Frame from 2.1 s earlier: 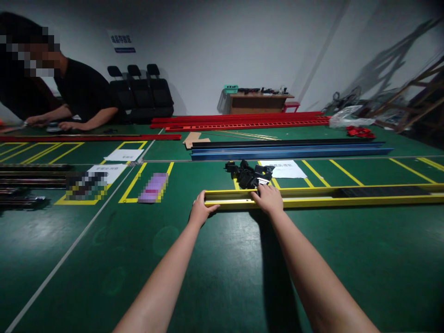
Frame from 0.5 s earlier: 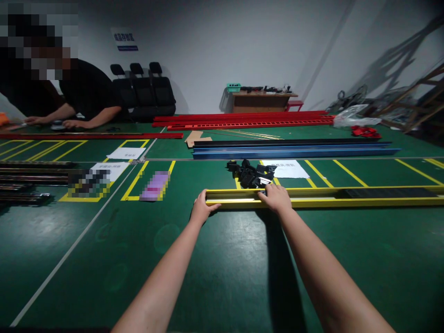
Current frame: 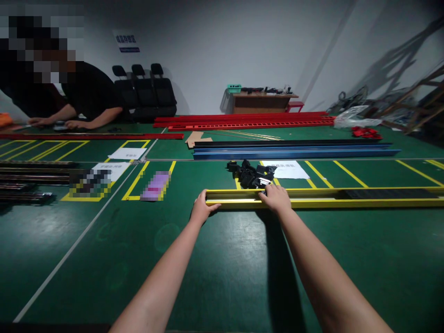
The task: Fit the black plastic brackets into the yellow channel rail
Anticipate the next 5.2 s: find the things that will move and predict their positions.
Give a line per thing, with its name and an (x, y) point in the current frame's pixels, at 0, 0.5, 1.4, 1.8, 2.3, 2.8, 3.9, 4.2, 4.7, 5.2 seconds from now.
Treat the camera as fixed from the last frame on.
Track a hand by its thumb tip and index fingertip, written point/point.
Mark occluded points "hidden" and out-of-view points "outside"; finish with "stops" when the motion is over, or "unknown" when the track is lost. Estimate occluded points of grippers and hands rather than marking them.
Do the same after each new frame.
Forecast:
black plastic bracket: (264, 193) (264, 193) (264, 194) (267, 194) (268, 193) (268, 193) (269, 193) (269, 193) (271, 194) (274, 193)
right hand: (259, 193)/(266, 192) (260, 193)/(266, 192) (261, 193)/(266, 192) (261, 195)/(270, 191) (263, 193)/(271, 192) (264, 193)/(271, 192) (266, 193)/(271, 192) (265, 193)/(271, 192) (264, 195)/(271, 192) (269, 192)/(276, 193)

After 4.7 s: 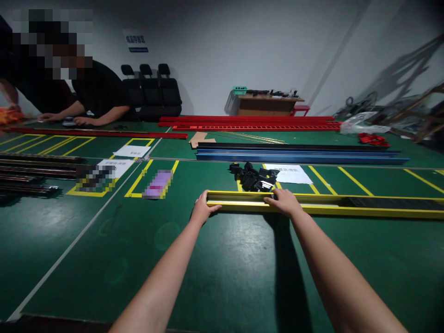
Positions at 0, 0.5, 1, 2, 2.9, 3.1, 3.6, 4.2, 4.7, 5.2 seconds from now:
black plastic bracket: (273, 197) (275, 196) (275, 197) (276, 198) (282, 198) (281, 198) (283, 198) (287, 198) stops
right hand: (266, 198)/(273, 195) (271, 195)/(278, 196) (271, 195)/(278, 195) (271, 197)/(277, 192) (277, 198)/(287, 189) (278, 198)/(287, 190) (280, 199)/(287, 190) (280, 198)/(292, 189) stops

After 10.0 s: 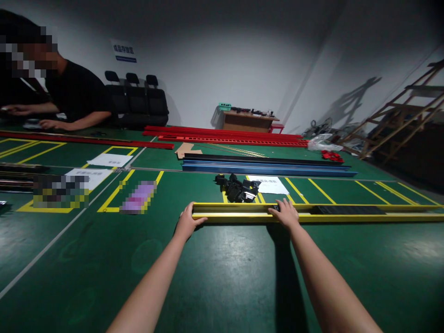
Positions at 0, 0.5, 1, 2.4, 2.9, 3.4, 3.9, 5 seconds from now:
black plastic bracket: (276, 209) (278, 209) (279, 208) (284, 208) (287, 209) (290, 208) hidden (310, 209)
left hand: (205, 218)/(196, 202) (205, 218)/(196, 203) (205, 218)/(196, 203) (206, 218)/(197, 203) (205, 218)/(197, 203) (205, 218)/(196, 203) (205, 218)/(196, 203) (198, 205)/(192, 199)
right hand: (271, 208)/(277, 201) (273, 208)/(277, 201) (276, 207)/(277, 201) (279, 207)/(287, 200) (280, 208)/(293, 200) (282, 209)/(289, 201) unknown

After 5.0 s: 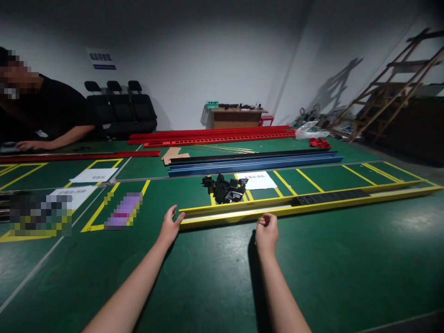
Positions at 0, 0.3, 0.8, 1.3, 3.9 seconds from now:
black plastic bracket: hidden hidden hidden (252, 188) (176, 218)
left hand: (183, 213)/(177, 206) (222, 190)/(219, 183) (252, 180)/(250, 176) (253, 189)/(253, 184) (176, 211)/(180, 213)
right hand: (264, 222)/(264, 215) (257, 227)/(259, 220) (252, 227)/(255, 220) (251, 227)/(257, 221) (217, 206)/(220, 203)

